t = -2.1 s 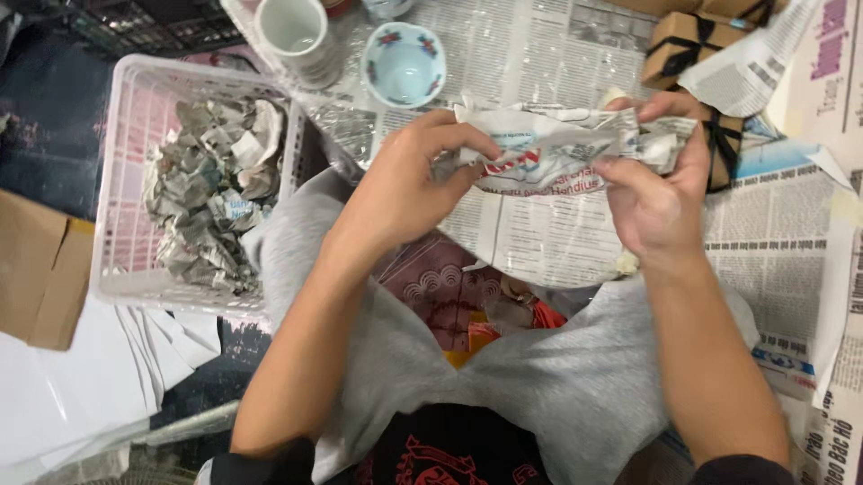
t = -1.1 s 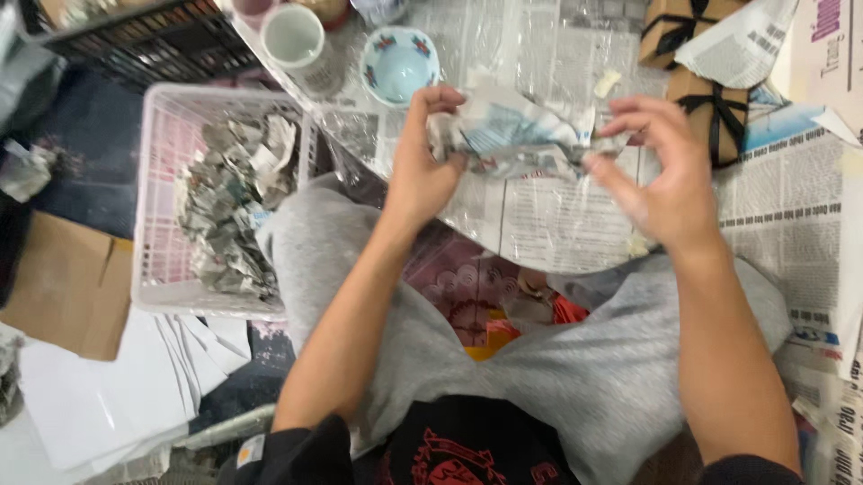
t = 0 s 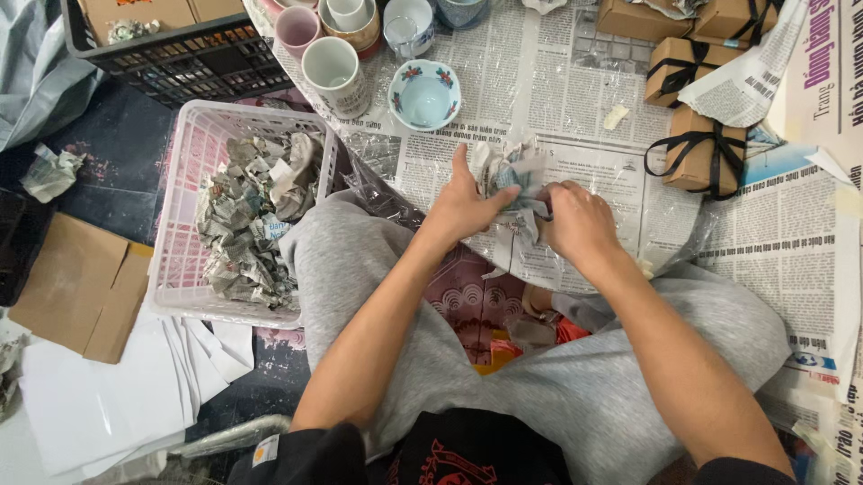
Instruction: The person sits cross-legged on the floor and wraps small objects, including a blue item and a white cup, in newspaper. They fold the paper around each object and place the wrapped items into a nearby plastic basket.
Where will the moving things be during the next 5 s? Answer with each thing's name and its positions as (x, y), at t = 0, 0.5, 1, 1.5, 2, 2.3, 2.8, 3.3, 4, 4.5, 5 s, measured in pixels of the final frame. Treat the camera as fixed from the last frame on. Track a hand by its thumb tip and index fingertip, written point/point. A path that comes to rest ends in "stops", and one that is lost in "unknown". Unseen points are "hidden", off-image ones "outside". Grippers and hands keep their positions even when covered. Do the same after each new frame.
crumpled newspaper sheet with blue and red print: (512, 186) (543, 145) (524, 127) (533, 141) (532, 118) (510, 123) (520, 114) (545, 125) (525, 139) (546, 134) (541, 135)
left hand: (512, 197)/(453, 147) (534, 210)/(491, 136) (492, 173)/(489, 127) (484, 144)/(501, 156) (463, 133)/(481, 130) (503, 180)/(491, 146) (491, 170)/(476, 129) (519, 182)/(514, 159) (495, 168)/(507, 165) (506, 182)/(513, 178) (517, 190)/(524, 180)
right hand: (545, 227)/(546, 202) (555, 198)/(565, 183) (557, 184)/(547, 167) (560, 174)/(562, 162) (590, 152)/(581, 150) (546, 178)/(558, 162) (559, 164)/(573, 150) (539, 180)/(546, 167) (544, 185)/(552, 166) (540, 188)/(545, 176) (540, 195)/(538, 178)

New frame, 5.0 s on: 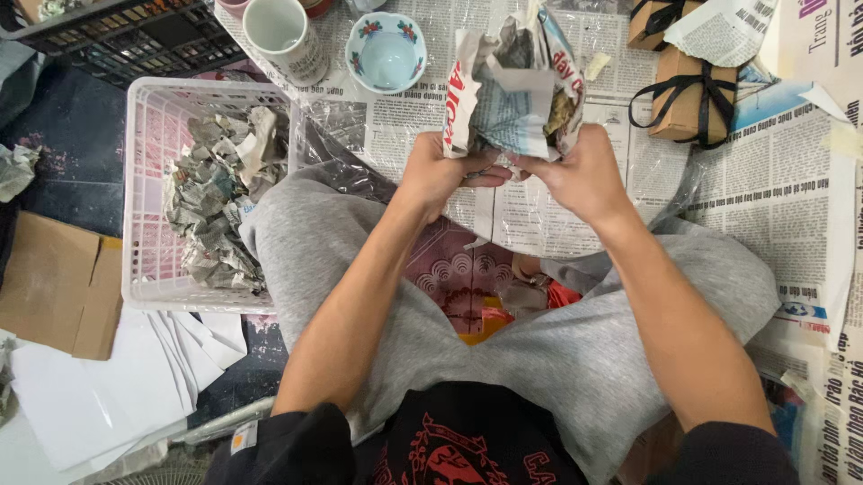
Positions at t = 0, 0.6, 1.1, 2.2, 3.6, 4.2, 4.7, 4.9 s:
crumpled newspaper sheet with blue and red print: (512, 94) (546, 104) (528, 97) (501, 121) (517, 172) (509, 221) (523, 205) (513, 189)
left hand: (491, 156)/(498, 145) (481, 171)/(487, 163) (475, 170)/(470, 151) (453, 128)/(454, 101) (457, 116)/(458, 115) (494, 171)/(490, 142) (469, 144)/(465, 136) (463, 136)/(457, 128)
right hand: (515, 160)/(512, 142) (554, 163)/(553, 132) (589, 108)/(577, 107) (550, 176)/(549, 166) (590, 132)/(596, 110) (538, 177)/(526, 161) (577, 147)/(571, 127) (574, 142)/(569, 121)

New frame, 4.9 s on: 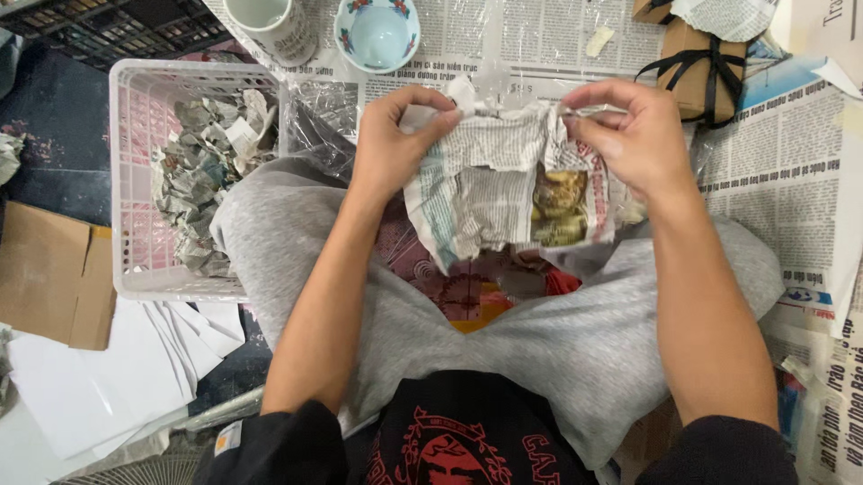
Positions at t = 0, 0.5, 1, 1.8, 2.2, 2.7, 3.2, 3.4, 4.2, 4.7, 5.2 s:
crumpled newspaper sheet with blue and red print: (510, 178) (513, 158) (509, 136) (565, 76) (518, 89) (525, 83) (541, 79) (527, 80) (522, 80) (543, 120) (522, 121)
left hand: (457, 123)/(450, 116) (458, 146)/(435, 89) (455, 134)/(415, 82) (476, 148)/(448, 96) (498, 145)/(435, 119) (481, 152)/(456, 105) (479, 152)/(449, 92) (474, 146)/(438, 85) (434, 131)/(405, 72) (429, 123)/(420, 100) (472, 154)/(439, 121)
right hand: (572, 128)/(567, 106) (571, 96)/(574, 82) (540, 113)/(572, 70) (652, 59)/(640, 38) (567, 91)/(564, 62) (535, 122)/(543, 101) (576, 95)/(579, 79) (549, 115)/(552, 92) (557, 138)/(560, 113) (685, 66)/(673, 54) (534, 176)/(557, 142)

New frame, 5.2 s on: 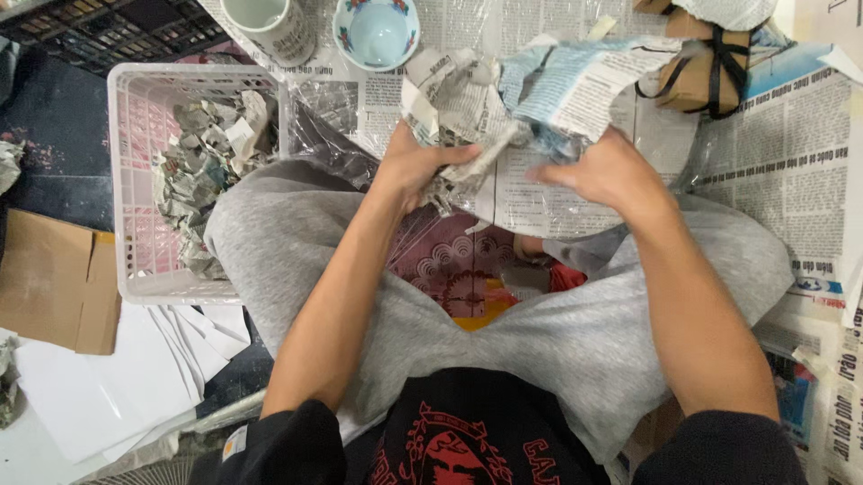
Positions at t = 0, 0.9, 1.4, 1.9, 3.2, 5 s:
crumpled newspaper sheet with blue and red print: (519, 110) (555, 105) (555, 95) (538, 84) (525, 98) (520, 99)
left hand: (468, 146)/(434, 112) (436, 151)/(422, 101) (424, 161)/(417, 82) (439, 153)/(426, 71) (485, 177)/(483, 112) (435, 150)/(433, 119)
right hand: (532, 167)/(555, 131) (659, 118)/(683, 88) (700, 88)/(702, 66) (613, 128)/(654, 72) (404, 30)/(418, 22) unknown

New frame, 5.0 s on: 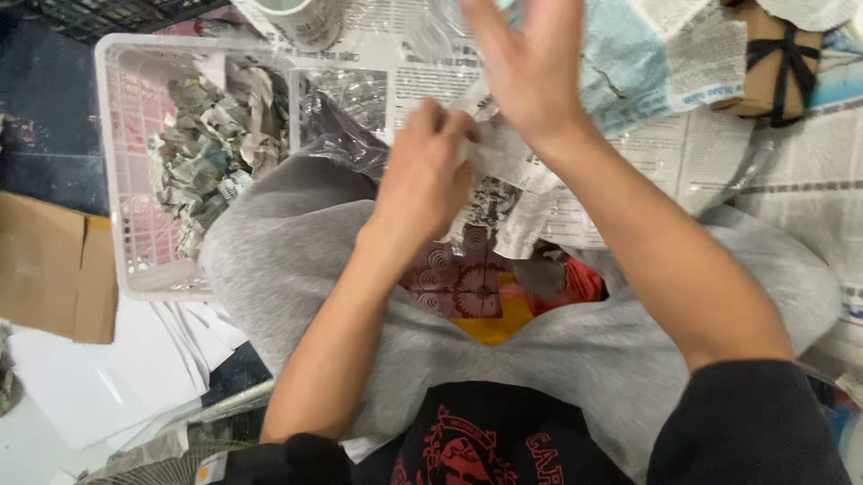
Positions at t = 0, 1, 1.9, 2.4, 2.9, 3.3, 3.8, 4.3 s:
crumpled newspaper sheet with blue and red print: (566, 115) (565, 118) (555, 115) (553, 102) (555, 102) (553, 104) (545, 101) (559, 139)
left hand: (463, 167)/(463, 133) (445, 199)/(471, 169) (497, 164)/(468, 175) (497, 170)/(496, 154) (510, 168)/(497, 159) (503, 162)/(483, 160) (500, 159)/(476, 161) (504, 162)/(483, 159)

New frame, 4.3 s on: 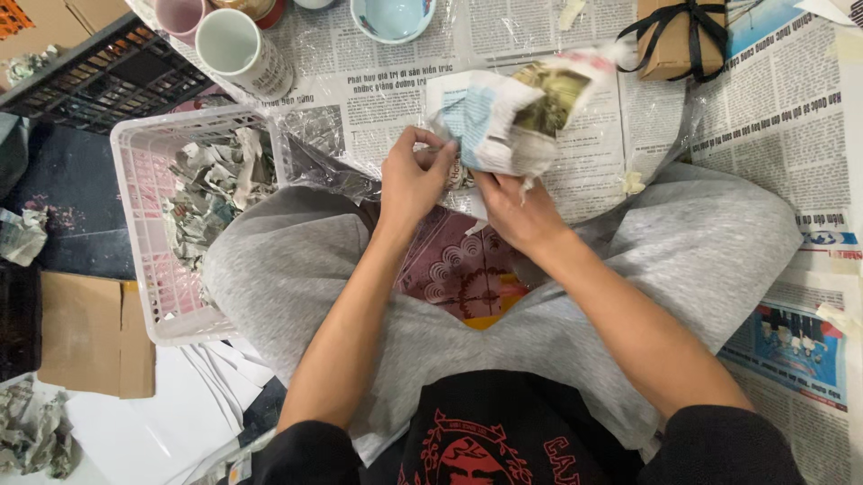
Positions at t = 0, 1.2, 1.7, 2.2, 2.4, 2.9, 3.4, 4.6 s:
crumpled newspaper sheet with blue and red print: (499, 121) (480, 131) (474, 137) (472, 137) (481, 139) (482, 146) (472, 142) (474, 144)
left hand: (454, 149)/(437, 150) (441, 176)/(427, 142) (440, 165)/(434, 159) (470, 195)/(449, 161) (472, 191)/(454, 138) (466, 202)/(454, 138) (461, 181)/(455, 150) (454, 143)/(450, 132)
right hand: (490, 192)/(472, 158) (502, 185)/(485, 156) (497, 188)/(477, 161) (498, 173)/(489, 155) (531, 132)/(528, 104) (522, 146)/(512, 140) (501, 167)/(497, 133) (512, 168)/(503, 142)

